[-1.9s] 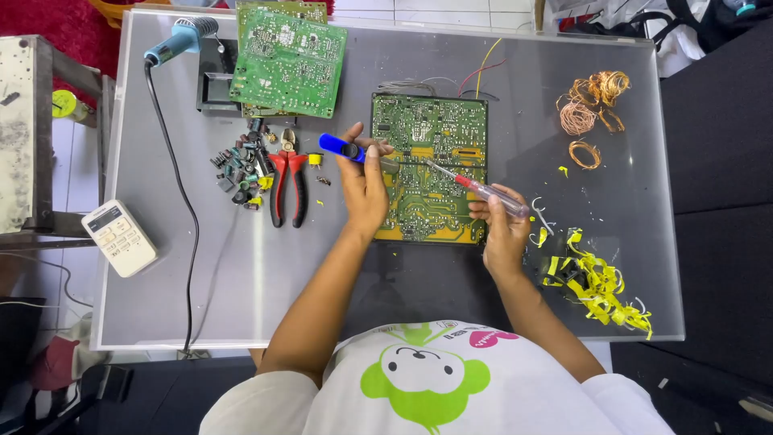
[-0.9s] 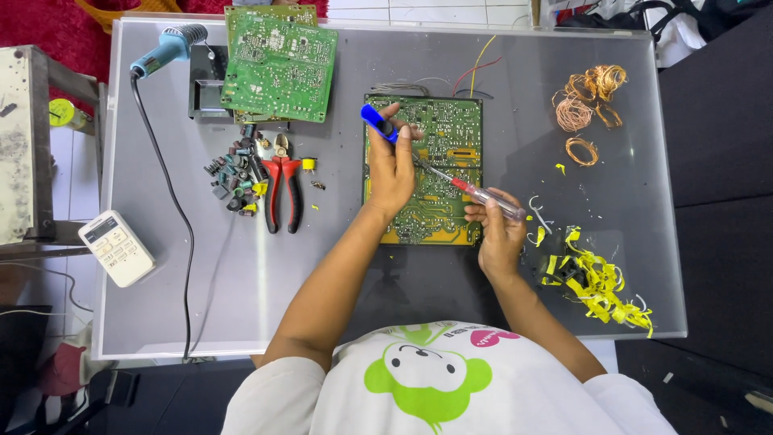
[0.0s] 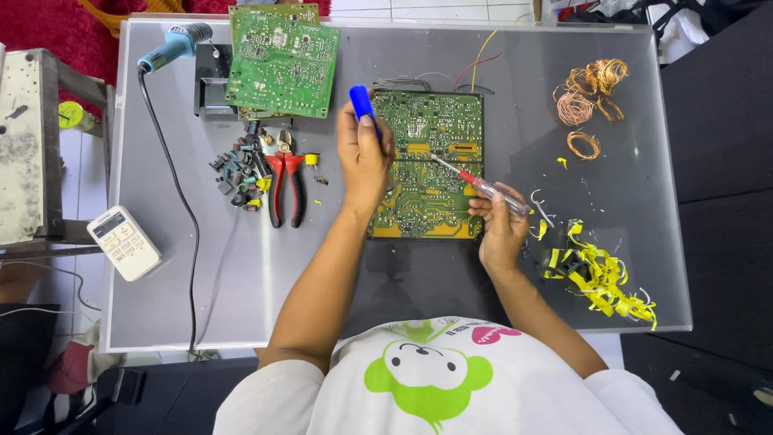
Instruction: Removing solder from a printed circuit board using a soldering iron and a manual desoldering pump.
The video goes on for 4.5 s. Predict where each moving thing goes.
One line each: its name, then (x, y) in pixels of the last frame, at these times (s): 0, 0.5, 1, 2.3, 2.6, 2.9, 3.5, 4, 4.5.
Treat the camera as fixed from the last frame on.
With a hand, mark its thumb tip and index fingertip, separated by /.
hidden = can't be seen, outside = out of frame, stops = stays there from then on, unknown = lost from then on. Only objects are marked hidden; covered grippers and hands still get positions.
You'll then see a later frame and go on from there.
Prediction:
blue and silver desoldering pump: (370, 123) (384, 124) (396, 120) (343, 138) (337, 138) (346, 137) (356, 131) (387, 129) (341, 132)
left hand: (366, 116)/(372, 95) (391, 115)/(381, 92) (404, 113)/(394, 90) (330, 124)/(348, 110) (327, 128)/(332, 108) (344, 130)/(342, 110) (363, 124)/(356, 104) (398, 129)/(394, 100) (304, 117)/(355, 125)

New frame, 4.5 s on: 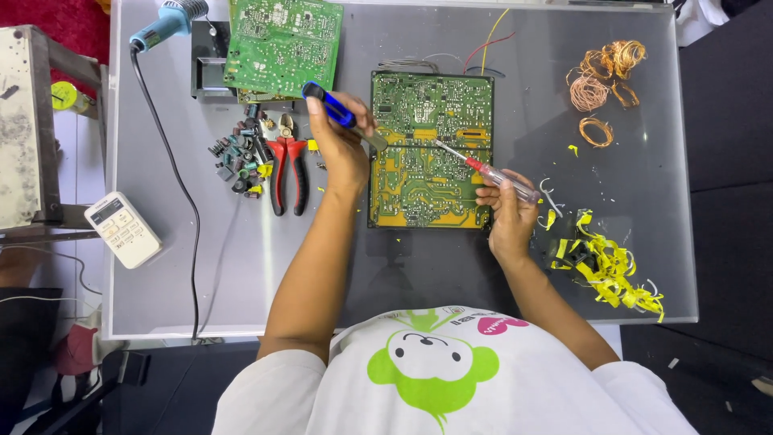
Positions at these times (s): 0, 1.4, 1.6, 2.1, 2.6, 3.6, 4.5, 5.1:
blue and silver desoldering pump: (345, 117) (392, 112) (401, 118) (374, 112) (374, 105) (401, 86) (401, 106) (369, 99)
screwdriver with clear and red handle: (488, 172) (490, 165) (485, 154) (461, 154) (460, 155) (471, 150) (467, 150) (474, 152)
left hand: (307, 101)/(360, 110) (402, 112)/(400, 85) (408, 119)/(407, 91) (386, 111)/(382, 86) (367, 90)/(389, 73) (413, 82)/(406, 54) (393, 94)/(407, 68) (380, 90)/(356, 60)
right hand: (507, 181)/(505, 170) (508, 172)/(506, 163) (498, 163)/(500, 150) (472, 163)/(474, 150) (471, 163)/(473, 151) (478, 164)/(485, 150) stops

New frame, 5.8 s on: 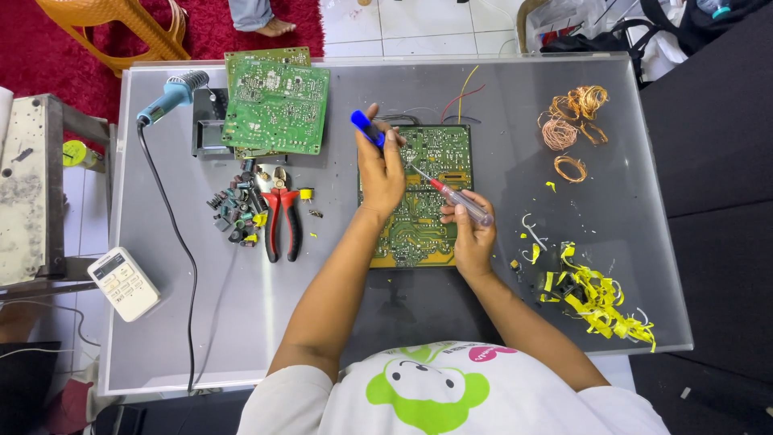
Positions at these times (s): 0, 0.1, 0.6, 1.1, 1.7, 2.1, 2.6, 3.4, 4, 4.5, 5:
blue and silver desoldering pump: (378, 137) (380, 139) (339, 167) (327, 182) (332, 159) (343, 158) (376, 164) (338, 177) (358, 166) (369, 159) (378, 159)
screwdriver with clear and red handle: (451, 195) (450, 194) (451, 195) (450, 197) (450, 197) (449, 197) (439, 210) (455, 196) (450, 199) stops
left hand: (388, 133)/(376, 107) (389, 135)/(378, 108) (326, 158)/(351, 138) (312, 166)/(324, 147) (338, 154)/(328, 137) (354, 150)/(340, 133) (385, 162)/(376, 136) (328, 162)/(334, 145) (369, 159)/(354, 140) (380, 155)/(368, 135) (389, 160)/(380, 134)
right hand: (459, 205)/(463, 192) (460, 205)/(463, 192) (459, 206)/(463, 193) (458, 207)/(462, 194) (457, 208)/(462, 196) (457, 209)/(460, 197) (446, 215)/(447, 204) (467, 206)/(468, 194) (464, 208)/(465, 196) stops

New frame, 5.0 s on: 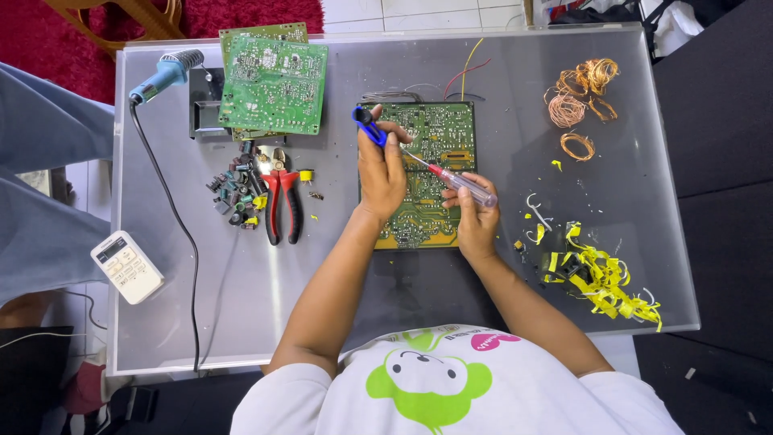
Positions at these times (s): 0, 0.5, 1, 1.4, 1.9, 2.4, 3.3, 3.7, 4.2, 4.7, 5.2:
blue and silver desoldering pump: (378, 135) (327, 160) (334, 161) (361, 139) (382, 135) (370, 144) (358, 140) (368, 136) (394, 133) (379, 143) (355, 170)
left hand: (389, 136)/(380, 109) (286, 146)/(342, 163) (322, 146)/(329, 137) (360, 131)/(361, 117) (392, 129)/(387, 110) (378, 140)/(391, 136) (351, 130)/(352, 110) (364, 126)/(365, 107) (409, 127)/(404, 104) (374, 140)/(404, 140) (346, 150)/(343, 124)

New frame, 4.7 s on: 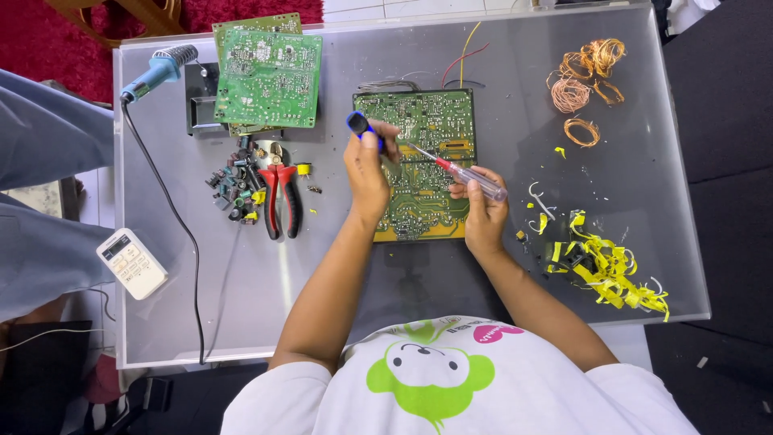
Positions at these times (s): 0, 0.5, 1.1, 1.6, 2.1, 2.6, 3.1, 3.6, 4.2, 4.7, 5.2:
blue and silver desoldering pump: (372, 137) (350, 164) (365, 133) (374, 129) (408, 130) (396, 128) (327, 146) (321, 146) (334, 137) (358, 136) (331, 152)
left hand: (367, 133)/(398, 133) (340, 144)/(337, 118) (366, 124)/(350, 102) (382, 121)/(364, 98) (419, 132)/(406, 96) (408, 130)/(405, 105) (334, 140)/(331, 121) (329, 138)/(325, 121) (341, 129)/(337, 113) (368, 133)/(363, 111) (304, 141)/(358, 160)

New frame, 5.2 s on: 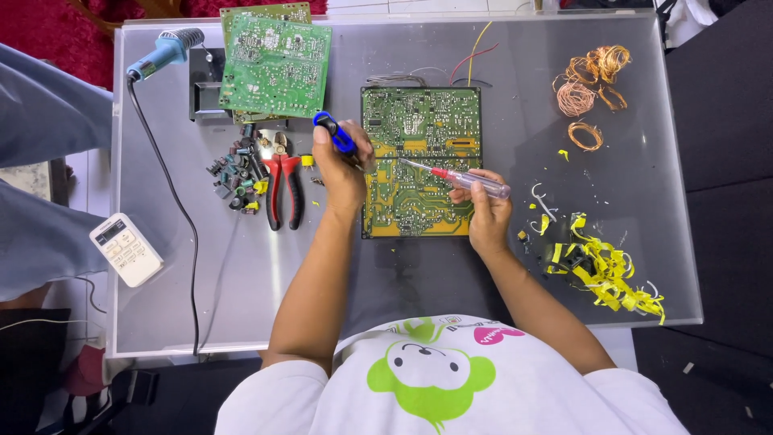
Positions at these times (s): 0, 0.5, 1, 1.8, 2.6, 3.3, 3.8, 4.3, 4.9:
blue and silver desoldering pump: (342, 141) (322, 134) (339, 127) (363, 136) (324, 142) (347, 125) (378, 125) (343, 148) (316, 155)
left hand: (316, 129)/(368, 151) (304, 123)/(318, 102) (336, 120)/(338, 102) (373, 133)/(377, 115) (313, 130)/(317, 109) (354, 121)/(346, 100) (391, 125)/(384, 99) (314, 145)/(366, 148) (301, 142)/(315, 134)

